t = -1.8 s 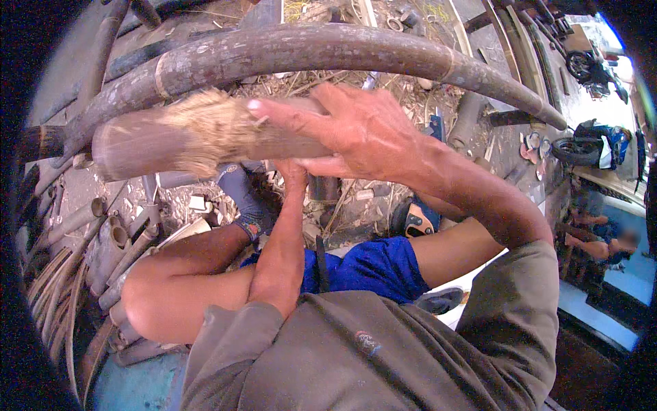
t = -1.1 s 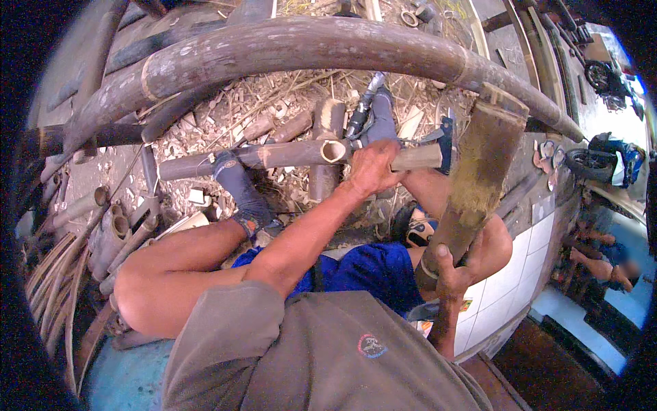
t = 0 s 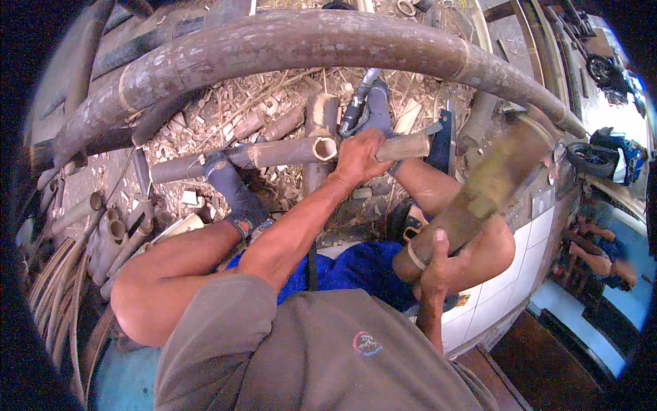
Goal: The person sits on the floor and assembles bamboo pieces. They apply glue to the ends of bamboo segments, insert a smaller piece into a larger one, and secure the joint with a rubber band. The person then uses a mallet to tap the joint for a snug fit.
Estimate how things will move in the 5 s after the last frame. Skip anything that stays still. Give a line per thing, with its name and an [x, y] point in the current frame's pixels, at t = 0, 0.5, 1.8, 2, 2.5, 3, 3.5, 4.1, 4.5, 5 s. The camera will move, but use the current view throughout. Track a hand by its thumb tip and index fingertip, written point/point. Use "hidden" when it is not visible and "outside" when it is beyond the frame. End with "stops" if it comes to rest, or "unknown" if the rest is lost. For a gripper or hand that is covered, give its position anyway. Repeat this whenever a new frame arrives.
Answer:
thick bamboo mallet with frayed middle: [477, 197] [444, 190] [469, 195] [477, 195] [438, 195] [434, 193] [451, 190] [440, 201] [462, 198] [430, 195]
chisel with wooden handle: [383, 150] [377, 149] [389, 154] [385, 154] [380, 154] [375, 156] [325, 111] [289, 153] [282, 118] [265, 142]
left hand: [392, 158]/[382, 141] [388, 157]/[378, 142] [398, 164]/[388, 146] [395, 162]/[384, 147] [393, 161]/[380, 148] [385, 164]/[374, 152] [346, 120]/[328, 104] [284, 160]/[300, 136] [291, 127]/[275, 107] [275, 128]/[272, 131]
right hand: [433, 230]/[472, 215] [420, 225]/[452, 210] [450, 233]/[475, 214] [447, 236]/[481, 213] [429, 229]/[461, 203] [424, 226]/[452, 202] [433, 223]/[458, 208] [423, 238]/[448, 208] [424, 244]/[455, 212] [406, 247]/[430, 210]

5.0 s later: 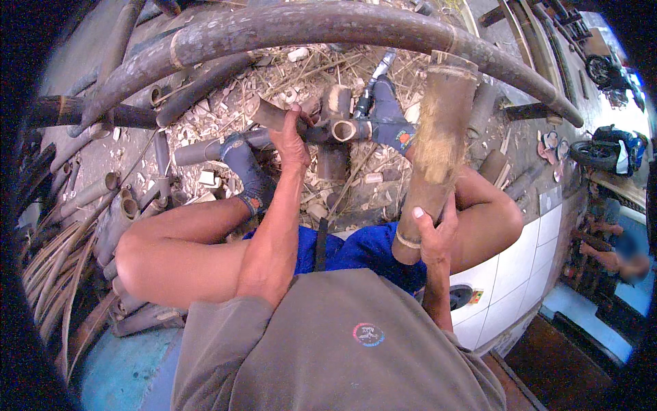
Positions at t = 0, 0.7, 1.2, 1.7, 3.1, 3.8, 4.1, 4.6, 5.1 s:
thick bamboo mallet with frayed middle: [436, 159] [414, 156] [353, 95] [286, 124] [294, 104] [475, 176] [438, 168] [445, 176] [433, 175]
chisel with wooden handle: [285, 121] [292, 122] [284, 132] hidden hidden [393, 143] [387, 140] stops
left hand: [295, 108]/[292, 113] [301, 113]/[302, 115] [307, 126]/[298, 117] [312, 122]/[296, 113] [326, 117]/[318, 108] [403, 153]/[395, 134] [401, 149]/[391, 134] [396, 147]/[389, 135] [395, 146]/[389, 131]
right hand: [417, 208]/[437, 177] [400, 207]/[422, 172] [372, 174]/[397, 99] [334, 146]/[286, 90] [356, 134]/[322, 78] [443, 218]/[470, 196] [414, 201]/[443, 187] [417, 204]/[441, 190] [423, 202]/[439, 188]

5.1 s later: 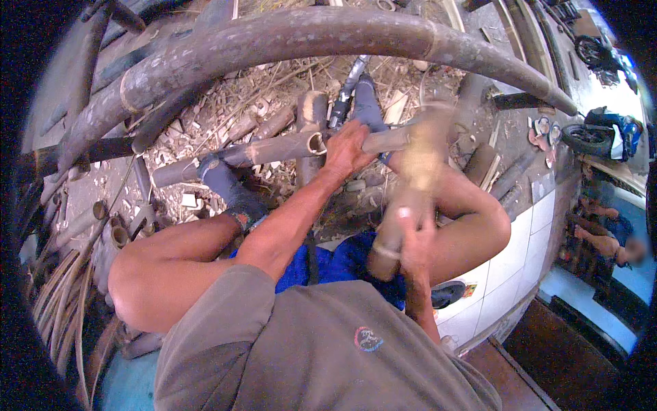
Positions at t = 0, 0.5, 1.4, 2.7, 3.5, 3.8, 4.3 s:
thick bamboo mallet with frayed middle: [416, 183] [426, 163] [219, 146] [463, 150] [465, 176] [453, 187] [454, 188]
chisel with wooden handle: [368, 143] [321, 108] [272, 154] [388, 155] [377, 148] [378, 149] [372, 152]
left hand: [375, 151]/[368, 136] [337, 112]/[319, 103] [285, 141]/[277, 135] [394, 165]/[386, 141] [387, 156]/[376, 142] [390, 159]/[378, 144] [381, 161]/[372, 145]
right hand: [406, 213]/[423, 195] [411, 199]/[426, 175] [311, 172]/[250, 132] [432, 207]/[466, 169] [420, 216]/[448, 194] [418, 218]/[446, 197] [411, 216]/[434, 196]

